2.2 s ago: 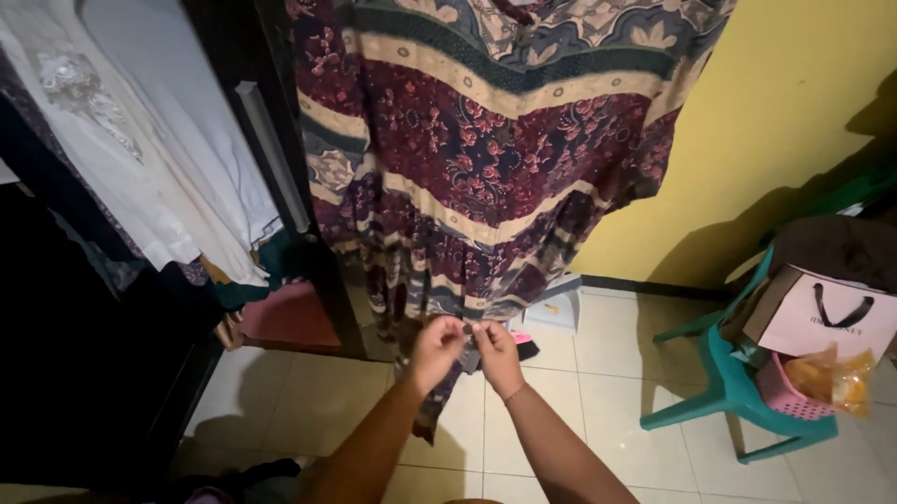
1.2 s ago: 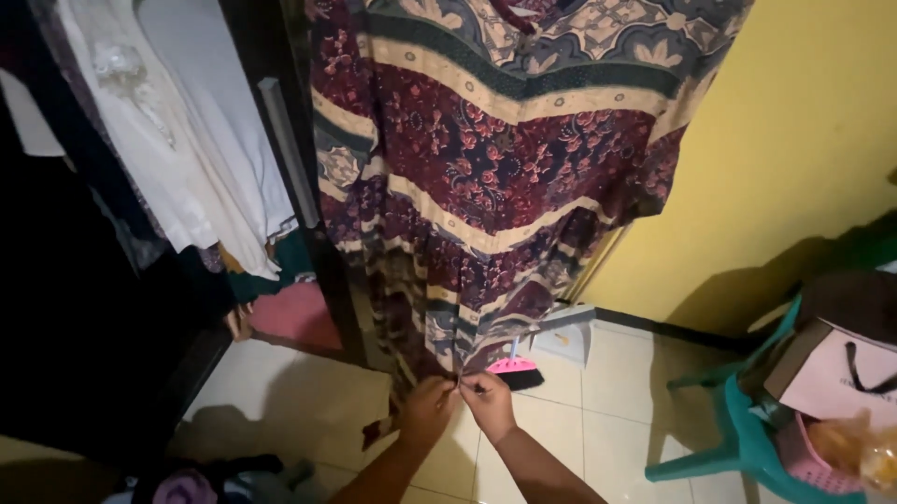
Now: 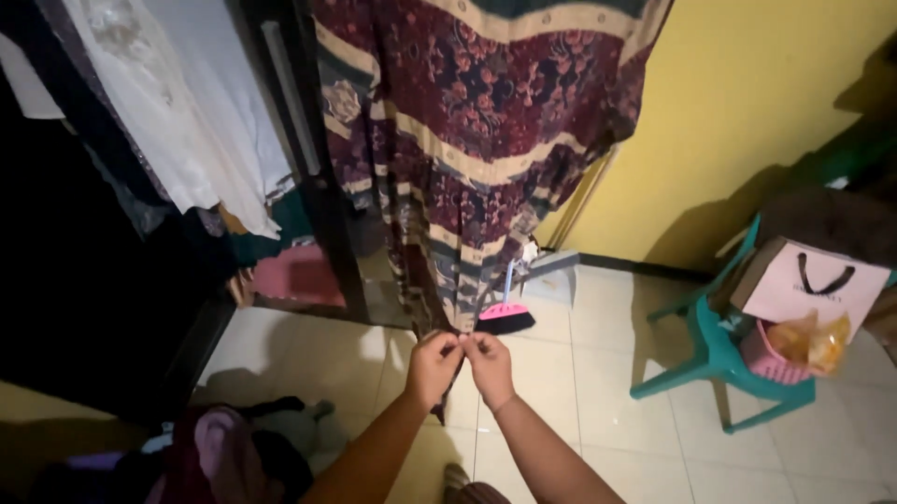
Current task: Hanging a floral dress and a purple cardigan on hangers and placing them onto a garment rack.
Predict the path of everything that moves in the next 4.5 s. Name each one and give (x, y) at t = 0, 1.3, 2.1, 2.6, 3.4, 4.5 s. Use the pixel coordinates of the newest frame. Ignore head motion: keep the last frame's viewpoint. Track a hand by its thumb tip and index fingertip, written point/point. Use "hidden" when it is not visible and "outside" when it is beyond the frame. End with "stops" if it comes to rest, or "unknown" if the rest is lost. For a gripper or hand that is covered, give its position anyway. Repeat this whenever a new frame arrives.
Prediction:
maroon floral striped dress: (476, 154) (466, 151) (463, 141) (468, 140) (466, 147) (462, 173)
left hand: (461, 346)/(456, 346) (461, 372)/(460, 371) (467, 368)/(466, 360) (467, 368)/(465, 363) (466, 387)/(459, 375) (464, 378)/(469, 371)
right hand: (465, 339)/(461, 342) (462, 382)/(464, 371) (473, 365)/(469, 365) (470, 363)/(468, 369) (470, 389)/(464, 380) (489, 379)/(482, 377)

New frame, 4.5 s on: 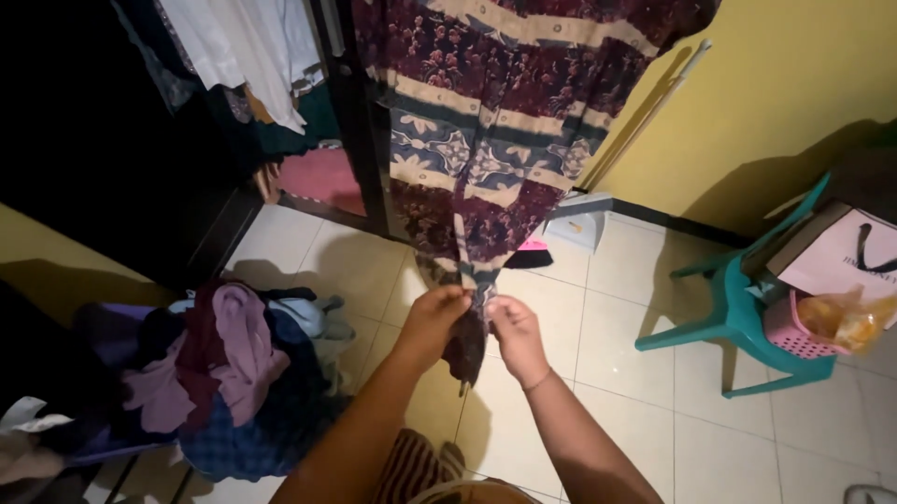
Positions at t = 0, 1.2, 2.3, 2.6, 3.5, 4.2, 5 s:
maroon floral striped dress: (498, 91) (490, 96) (490, 88) (495, 82) (490, 79) (506, 53) outside
left hand: (465, 302)/(471, 296) (506, 363)/(519, 248) (469, 341)/(483, 303) (479, 347)/(489, 332) (470, 243)/(451, 241) (493, 190)/(464, 188) (503, 162)/(512, 151)
right hand: (489, 308)/(483, 306) (524, 365)/(543, 258) (486, 312)/(471, 281) (481, 296)/(472, 299) (461, 332)/(457, 322) (458, 344)/(440, 319) (499, 126)/(512, 93)

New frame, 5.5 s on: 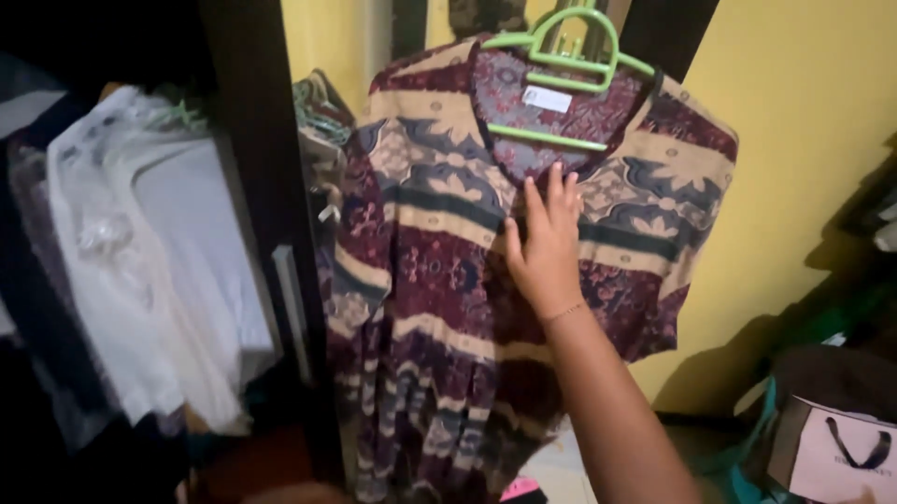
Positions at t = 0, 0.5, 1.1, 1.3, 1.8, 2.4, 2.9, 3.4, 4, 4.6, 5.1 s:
maroon floral striped dress: (491, 322) (527, 325) (505, 339) (495, 332) (478, 338) (515, 365) (513, 335) (516, 314) (536, 257) (441, 272) (246, 341)
lime green plastic hanger: (568, 70) (568, 70) (568, 70) (568, 70) (568, 70) (568, 70) (568, 70) (568, 70) (608, 39) (413, 137) (226, 144)
left hand: (465, 296)/(482, 286) (458, 98)/(443, 56) (350, 244)/(348, 232) (310, 325)/(319, 311) (304, 490)/(310, 480) outside outside (463, 406)/(467, 396) (574, 49)/(587, 23) (393, 158)/(395, 124) (234, 198)/(230, 175)
right hand: (514, 220)/(532, 181) (675, 117)/(699, 96) (696, 285)/(693, 279) (689, 359)/(682, 339) outside/(628, 476) outside outside/(530, 498) (536, 406)/(522, 407) (656, 51)/(656, 41) (462, 153)/(450, 150) (221, 220)/(224, 212)

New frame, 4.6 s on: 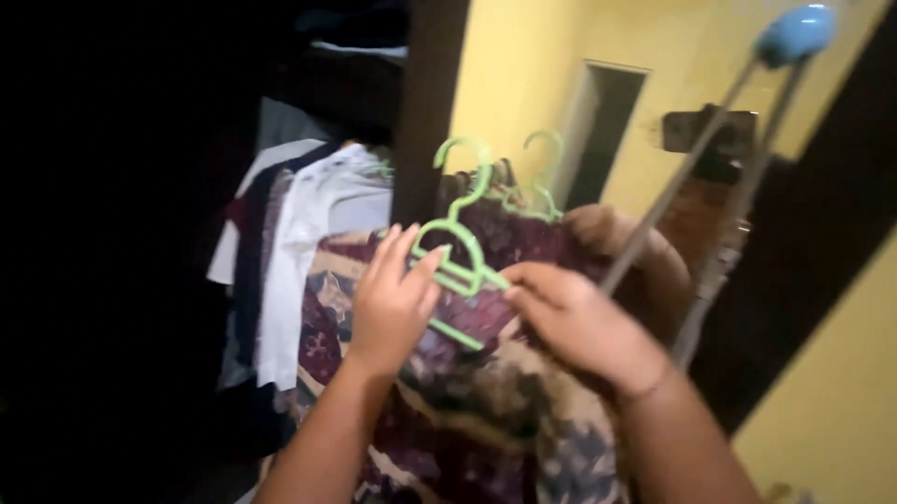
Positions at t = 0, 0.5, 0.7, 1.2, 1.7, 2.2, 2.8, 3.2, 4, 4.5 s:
maroon floral striped dress: (469, 413) (296, 392) (289, 365) (328, 326) (343, 327) (369, 318) (364, 342) stops
lime green plastic hanger: (451, 266) (309, 213) (318, 203) (348, 189) (329, 170) (364, 179) stops
left hand: (433, 279)/(440, 248) (322, 267)/(327, 247) (325, 248)/(342, 234) (321, 224)/(335, 231) (336, 212)/(340, 212) (313, 309)/(318, 295) (238, 442)/(237, 428) outside/(107, 503) outside outside
right hand: (508, 296)/(500, 287) (301, 284)/(309, 277) (299, 268)/(323, 259) (363, 215)/(387, 220) (353, 194)/(364, 193) (300, 338)/(314, 320) (312, 454)/(331, 433) outside/(292, 471) outside outside

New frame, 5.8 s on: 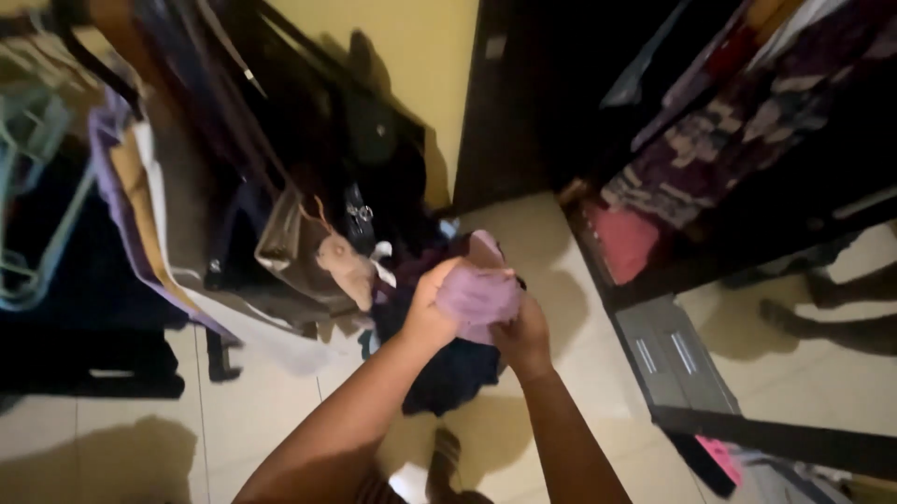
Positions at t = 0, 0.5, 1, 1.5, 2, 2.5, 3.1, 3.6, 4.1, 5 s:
purple cardigan: (479, 294) (479, 269) outside outside outside outside (277, 458) (35, 446) (14, 420) (133, 433)
pale mint plastic hanger: (35, 175) (35, 175) (35, 175) (35, 175) (35, 175) (35, 175) (35, 175) (35, 175) (35, 175) (83, 211)
left hand: (476, 287)/(481, 277) (391, 149)/(427, 129) (411, 213)/(434, 196) (417, 321)/(440, 267) (466, 430)/(500, 395) (506, 370)/(511, 395) (271, 491)/(216, 426) (23, 301)/outside (108, 218)/(117, 202) (109, 185)/(106, 131)
right hand: (492, 316)/(497, 288) (639, 304)/(617, 255) outside outside outside outside (393, 428)/(447, 397) (277, 305)/(283, 297) (99, 321)/(76, 309) (218, 303)/(218, 294)

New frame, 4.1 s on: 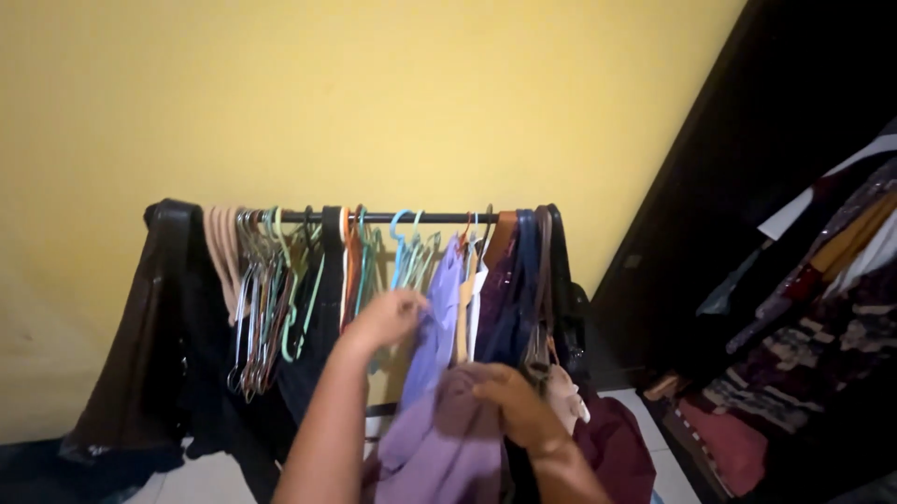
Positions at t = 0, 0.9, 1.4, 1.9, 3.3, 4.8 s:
purple cardigan: (446, 441) (511, 473) (548, 476) (616, 497) outside outside
pale mint plastic hanger: (418, 266) (422, 314) (444, 491) outside outside outside
left hand: (419, 321)/(425, 312) (426, 300)/(429, 267) (404, 503)/(444, 404) outside outside outside
right hand: (476, 386)/(449, 375) (546, 390)/(546, 383) (598, 407)/(606, 404) (675, 487)/(668, 478) outside unknown

